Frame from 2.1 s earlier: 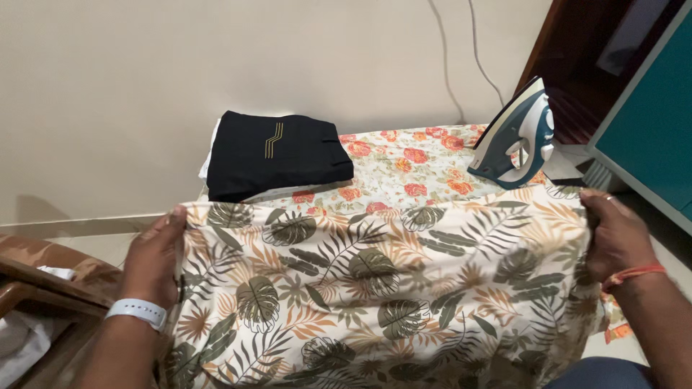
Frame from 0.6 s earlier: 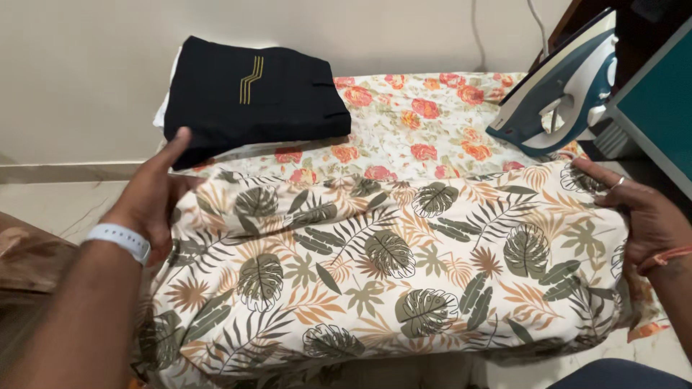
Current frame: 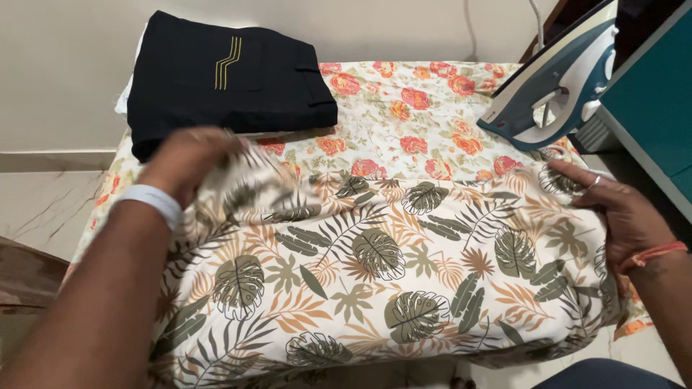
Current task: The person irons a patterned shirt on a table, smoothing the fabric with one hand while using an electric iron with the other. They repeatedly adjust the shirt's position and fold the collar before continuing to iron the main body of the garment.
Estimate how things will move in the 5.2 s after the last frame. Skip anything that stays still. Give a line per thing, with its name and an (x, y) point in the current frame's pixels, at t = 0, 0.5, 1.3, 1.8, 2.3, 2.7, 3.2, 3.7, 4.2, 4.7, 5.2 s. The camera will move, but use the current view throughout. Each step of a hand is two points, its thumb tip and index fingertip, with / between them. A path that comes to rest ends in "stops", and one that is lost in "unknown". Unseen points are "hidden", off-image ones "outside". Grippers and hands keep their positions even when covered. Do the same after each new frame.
leaf-patterned cream shirt: (376, 270) (370, 266) (373, 267) (373, 267) (369, 271) (368, 265) (366, 257) stops
left hand: (239, 141)/(238, 144) (194, 137)/(183, 126) (155, 166)/(151, 171) (177, 178)/(165, 176) (180, 182)/(158, 178) (177, 210)/(150, 192) (149, 234)/(131, 238) (142, 228)/(132, 235) (153, 234)/(134, 242) (126, 228)/(121, 239) (116, 234)/(112, 243)
right hand: (579, 200)/(551, 166) (554, 198)/(534, 172) (568, 186)/(553, 154) (555, 184)/(544, 165) (607, 187)/(603, 179) (558, 221)/(578, 218) (574, 196)/(575, 218) (566, 216)/(589, 245) (546, 235)/(563, 242) (579, 209)/(592, 251) (569, 224)/(591, 252)

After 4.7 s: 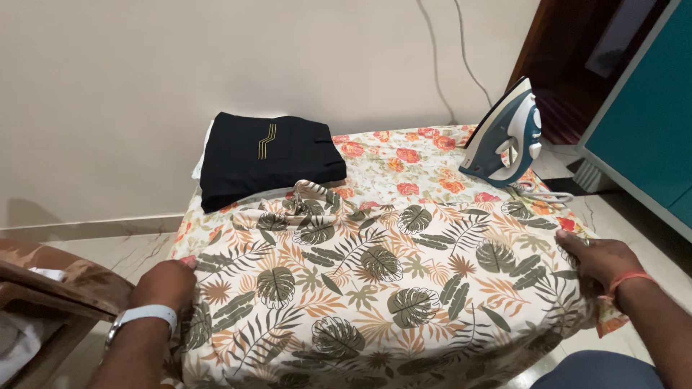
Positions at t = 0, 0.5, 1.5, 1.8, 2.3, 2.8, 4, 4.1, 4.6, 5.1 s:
leaf-patterned cream shirt: (378, 278) (375, 278) (376, 283) (374, 285) (383, 293) (388, 290) (379, 293) stops
left hand: (190, 260)/(184, 270) (184, 263)/(178, 273) (308, 271)/(288, 240) (310, 273)/(287, 240) (315, 268)/(290, 236) (315, 262)/(270, 232) (314, 263)/(264, 235) stops
right hand: (556, 234)/(576, 271) (551, 248)/(575, 272) (418, 270)/(425, 247) (366, 235)/(367, 230) (301, 213)/(292, 208) (309, 169)/(301, 150) (364, 225)/(375, 204) (366, 221)/(381, 200) (418, 252)/(422, 218) (553, 216)/(559, 222)

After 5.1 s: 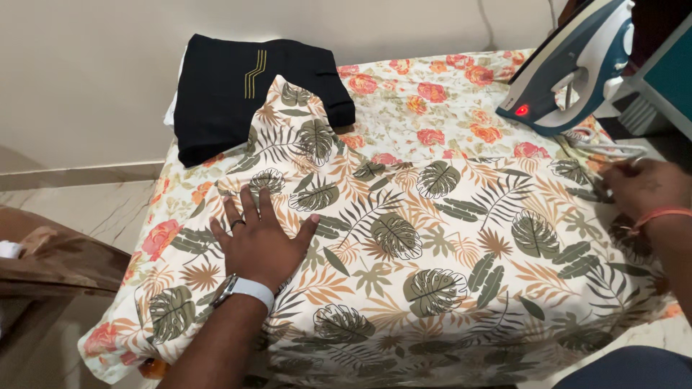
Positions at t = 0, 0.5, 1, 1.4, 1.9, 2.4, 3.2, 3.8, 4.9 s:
teal and white electric iron: (572, 71) (572, 71) (572, 71) (572, 71) (572, 71) (572, 71) (580, 71) (539, 184) (476, 177)
left hand: (315, 219)/(261, 189) (314, 219)/(260, 188) (314, 219)/(260, 188) (316, 219)/(261, 188) (315, 219)/(264, 185) (313, 216)/(262, 183) (313, 215)/(263, 183) (309, 217)/(260, 186) (348, 224)/(311, 189)
right hand: (609, 166)/(616, 173) (577, 160)/(583, 166) (586, 137)/(592, 144) (384, 251)/(385, 207) (471, 188)/(486, 155) (527, 148)/(538, 144) (586, 74)/(601, 70) (554, 171)/(554, 151) (448, 148)/(473, 125)

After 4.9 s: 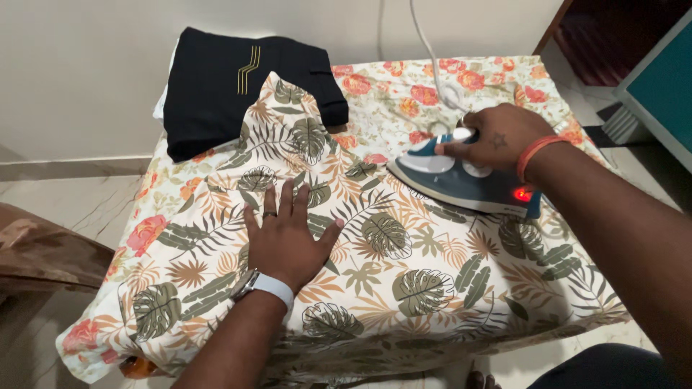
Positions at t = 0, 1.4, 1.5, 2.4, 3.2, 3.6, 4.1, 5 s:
teal and white electric iron: (467, 182) (540, 204) (536, 194) (553, 180) (510, 221) (441, 202) (402, 173) (364, 223)
left hand: (339, 224)/(303, 187) (340, 222)/(303, 184) (341, 222)/(303, 185) (340, 221)/(302, 183) (339, 221)/(302, 184) (298, 211)/(255, 181) (293, 207)/(250, 178) (262, 242)/(243, 203)
right hand: (441, 152)/(466, 131) (542, 146)/(568, 172) (537, 136)/(571, 168) (561, 144)/(541, 132) (491, 187)/(515, 189) (418, 157)/(450, 169) (380, 120)/(414, 143) (339, 180)/(372, 184)

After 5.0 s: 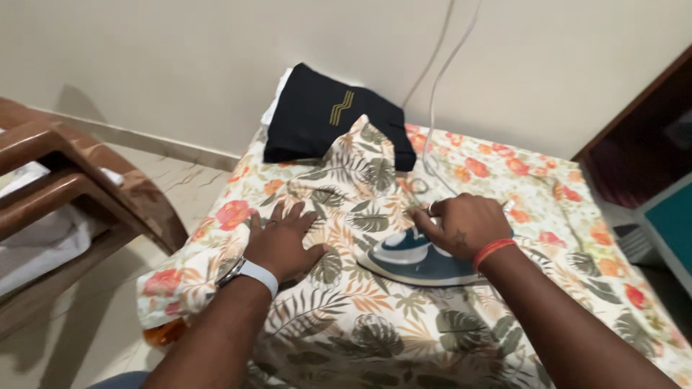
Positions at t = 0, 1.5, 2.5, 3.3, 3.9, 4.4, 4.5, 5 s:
leaf-patterned cream shirt: (416, 283) (416, 283) (424, 281) (395, 281) (402, 286) (404, 288) (404, 288) (414, 286)
teal and white electric iron: (429, 257) (349, 242) (325, 229) (344, 214) (341, 205) (317, 200) (312, 203) (313, 238)
left hand: (324, 252)/(314, 214) (220, 220)/(209, 204) (228, 262)/(187, 267) (200, 236)/(197, 230) (233, 236)/(211, 229) (229, 244)/(212, 248) (208, 267)/(198, 260) (199, 266)/(182, 258)
right hand: (414, 215)/(436, 227) (339, 197)/(358, 215) (305, 176)/(342, 204) (316, 155)/(355, 183) (308, 142)/(348, 175) (277, 156)/(322, 170) (281, 162)/(319, 178) (285, 213)/(314, 207)

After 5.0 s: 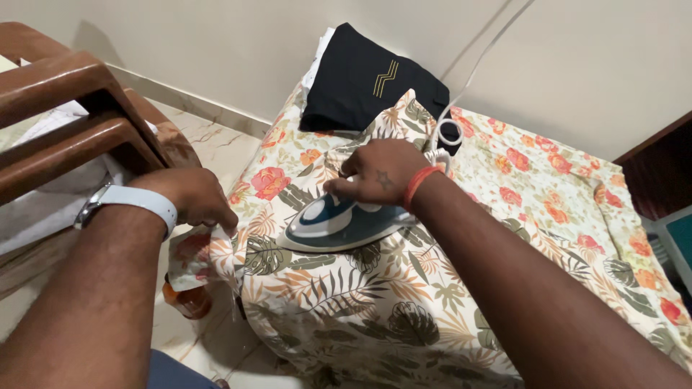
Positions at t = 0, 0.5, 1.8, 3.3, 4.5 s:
teal and white electric iron: (353, 218) (326, 219) (483, 272) (514, 236) (562, 282)
left hand: (229, 232)/(209, 220) (227, 231)/(200, 214) (374, 236)/(370, 203) (395, 242)/(375, 191) (387, 237)/(361, 186)
right hand: (328, 188)/(355, 185) (304, 168)/(344, 188) (477, 240)/(497, 246) (508, 182)/(529, 213) (557, 243)/(575, 261)

